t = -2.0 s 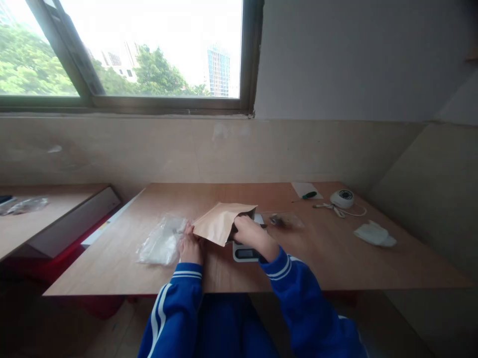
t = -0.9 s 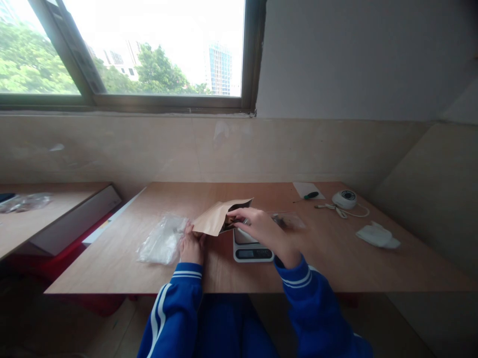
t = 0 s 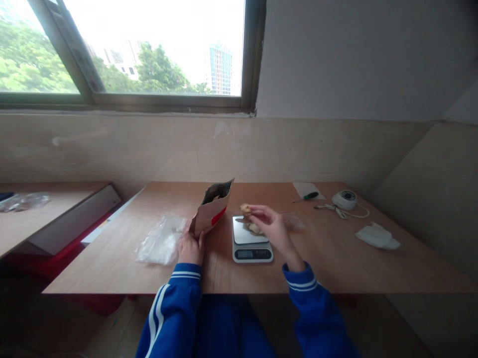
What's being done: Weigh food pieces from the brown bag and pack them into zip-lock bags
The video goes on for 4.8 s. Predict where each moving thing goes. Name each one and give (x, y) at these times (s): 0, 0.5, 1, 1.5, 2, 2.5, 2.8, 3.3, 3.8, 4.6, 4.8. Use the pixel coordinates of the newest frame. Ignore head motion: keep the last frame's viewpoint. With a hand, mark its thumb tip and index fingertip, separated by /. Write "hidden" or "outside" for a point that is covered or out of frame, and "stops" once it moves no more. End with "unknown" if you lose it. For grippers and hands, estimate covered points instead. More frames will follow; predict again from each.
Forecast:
handful of dried food pieces: (249, 219) (247, 228) (248, 230) (248, 230) (248, 229) (250, 226) (250, 226) (250, 226) (250, 226) (250, 226) (246, 226)
brown dried food slice: hidden hidden hidden (246, 247) (247, 246) (243, 251) (256, 251) (294, 259) (284, 248) (247, 237) (248, 236)
right hand: (250, 217)/(249, 207) (244, 230)/(244, 224) (244, 235)/(249, 225) (246, 239)/(250, 229) (247, 239)/(250, 228) (246, 244)/(252, 229) (258, 245)/(261, 234) (297, 254)/(300, 249) (289, 246)/(291, 241) (243, 236)/(243, 233) (238, 240)/(237, 234)

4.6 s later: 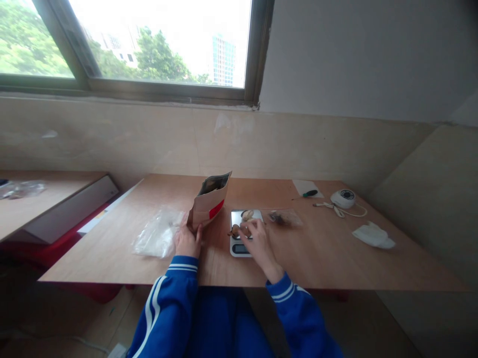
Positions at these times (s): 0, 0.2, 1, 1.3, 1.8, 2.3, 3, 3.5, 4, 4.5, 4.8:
brown paper pouch with red label: (210, 201) (209, 201) (209, 201) (209, 201) (209, 201) (209, 192) (207, 186) stops
clear zip-lock bag: hidden hidden hidden hidden hidden hidden hidden hidden (178, 232) (203, 230) (214, 226)
left hand: (199, 225)/(187, 217) (199, 225)/(187, 219) (199, 226)/(187, 220) (199, 226)/(187, 219) (199, 226)/(187, 219) (201, 215)/(188, 210) (198, 208)/(185, 208) (199, 227)/(198, 220) (180, 238)/(181, 238) (203, 246)/(202, 240) (221, 257)/(225, 245)
right hand: (241, 231)/(240, 228) (236, 235)/(235, 229) (251, 226)/(246, 221) (256, 229)/(250, 223) (256, 227)/(253, 219) (294, 249)/(287, 243) (257, 241)/(249, 230) (265, 240)/(260, 231) (286, 253)/(279, 248) (235, 249)/(228, 242) (226, 243)/(220, 245)

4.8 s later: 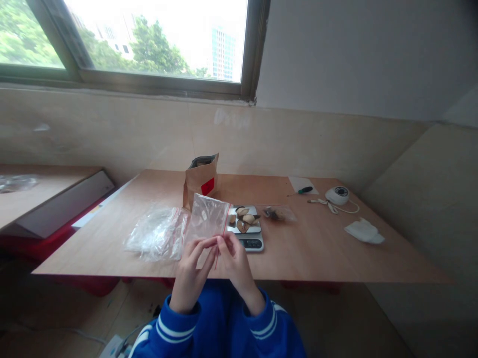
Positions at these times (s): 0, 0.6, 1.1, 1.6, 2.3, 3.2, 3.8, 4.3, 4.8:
clear zip-lock bag: (207, 221) (222, 247) (221, 235) (207, 225) (213, 233) (212, 235) (212, 239) stops
left hand: (214, 250)/(217, 239) (208, 247)/(211, 236) (211, 249)/(214, 239) (195, 226)/(193, 223) (201, 231)/(198, 232) (197, 235)/(195, 237) stops
right hand: (218, 237)/(212, 239) (220, 244)/(231, 250) (224, 239)/(219, 249) (236, 221)/(232, 214) (236, 210)/(237, 196) (243, 226)/(246, 216) (241, 225)/(241, 219) (243, 226)/(242, 219) (248, 219)/(249, 210)

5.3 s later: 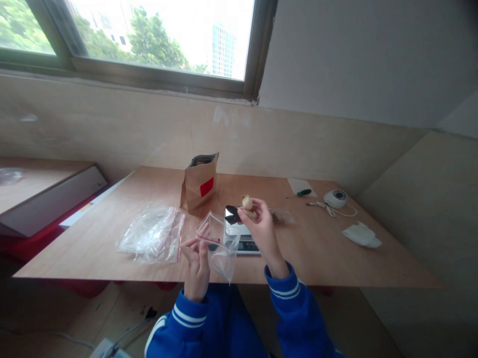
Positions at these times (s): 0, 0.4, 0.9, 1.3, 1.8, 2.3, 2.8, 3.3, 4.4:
clear zip-lock bag: (217, 246) (215, 243) (211, 244) (210, 243) (215, 244) (220, 254) (229, 239) (230, 243) (233, 247)
handful of dried food pieces: (246, 206) (231, 209) (210, 240) (208, 240) (214, 238) (220, 249) (229, 241) (229, 245) (233, 249)
left hand: (203, 243)/(201, 241) (202, 246)/(198, 244) (196, 246)/(191, 248) (194, 247)/(189, 248) (198, 243)/(196, 243) (197, 242)/(201, 242) (214, 245)/(215, 248) (204, 228)/(207, 234) (206, 229)/(205, 223)
right hand: (240, 210)/(247, 202) (228, 218)/(230, 202) (241, 206)/(240, 196) (239, 212)/(241, 204) (222, 210)/(220, 192) (230, 223)/(221, 215) (248, 218)/(247, 221) (256, 226)/(253, 229) (263, 233)/(259, 232)

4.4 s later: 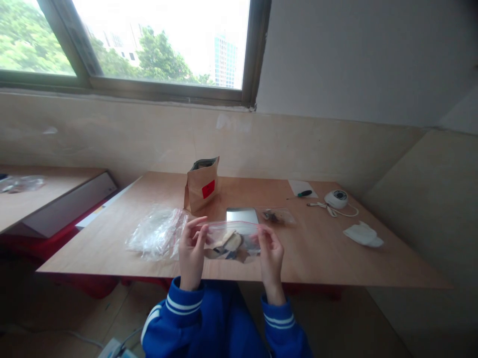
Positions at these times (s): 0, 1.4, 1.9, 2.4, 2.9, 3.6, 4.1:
clear zip-lock bag: (231, 243) (238, 247) (235, 246) (236, 250) (237, 248) (237, 252) (239, 253)
handful of dried food pieces: (231, 245) (237, 249) (234, 249) (236, 252) (236, 250) (237, 254) (240, 255)
left hand: (206, 226)/(205, 220) (212, 235)/(212, 240) (211, 236)/(211, 241) (212, 240)/(209, 240) (217, 240)/(215, 238) (219, 240)/(218, 242) (228, 244)/(228, 243)
right hand: (259, 230)/(256, 229) (274, 234)/(269, 237) (262, 232)/(254, 233) (266, 237)/(260, 237) (258, 236)/(256, 229) (261, 238)/(258, 237) (254, 240)/(250, 240)

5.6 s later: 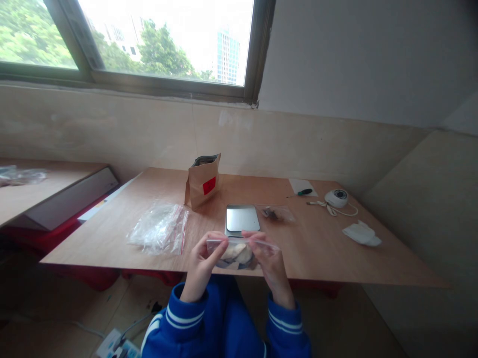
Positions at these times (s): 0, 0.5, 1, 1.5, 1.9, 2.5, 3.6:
brown paper pouch with red label: (203, 181) (203, 181) (203, 181) (203, 181) (203, 181) (203, 181) (210, 188)
clear zip-lock bag: (238, 253) (238, 252) (239, 251) (238, 251) (239, 249) (246, 241) (296, 234)
handful of dried food pieces: (238, 254) (238, 253) (241, 253) (239, 253) (240, 253) (251, 243) (294, 237)
left hand: (226, 242)/(226, 242) (229, 242)/(229, 241) (233, 242)/(233, 243) (234, 242)/(235, 241) (235, 241)/(235, 241) (228, 234)/(231, 231) (197, 204)/(194, 196)
right hand: (249, 243)/(247, 243) (251, 241)/(250, 243) (244, 241)/(241, 238) (242, 240)/(240, 237) (239, 238)/(238, 237) (259, 232)/(259, 230) (264, 218)/(259, 209)

